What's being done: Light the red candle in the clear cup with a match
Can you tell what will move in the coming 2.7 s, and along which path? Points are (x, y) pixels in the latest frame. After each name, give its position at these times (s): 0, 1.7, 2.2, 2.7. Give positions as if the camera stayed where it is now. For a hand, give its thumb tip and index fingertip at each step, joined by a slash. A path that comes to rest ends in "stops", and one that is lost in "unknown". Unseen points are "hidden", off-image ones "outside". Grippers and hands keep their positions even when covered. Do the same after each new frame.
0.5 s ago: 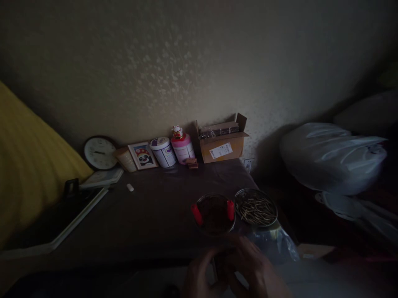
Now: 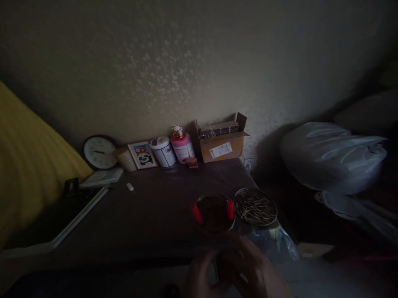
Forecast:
small brown matchbox: (220, 269) (220, 259) (214, 255) (212, 251)
wooden matchstick: hidden (241, 228) (238, 234) (237, 236)
left hand: (220, 277)/(226, 247) (218, 274)/(212, 239) (215, 268)/(207, 235) (203, 252)/(208, 234)
right hand: (227, 265)/(222, 270) (250, 233)/(247, 227) (244, 241)/(241, 237) (243, 240)/(239, 239)

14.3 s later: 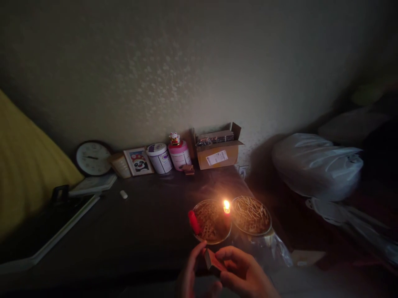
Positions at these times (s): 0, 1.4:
small brown matchbox: (214, 262) (219, 255)
left hand: (218, 279)/(206, 246) (215, 270)/(209, 251)
right hand: (219, 275)/(215, 263) (229, 245)/(233, 265)

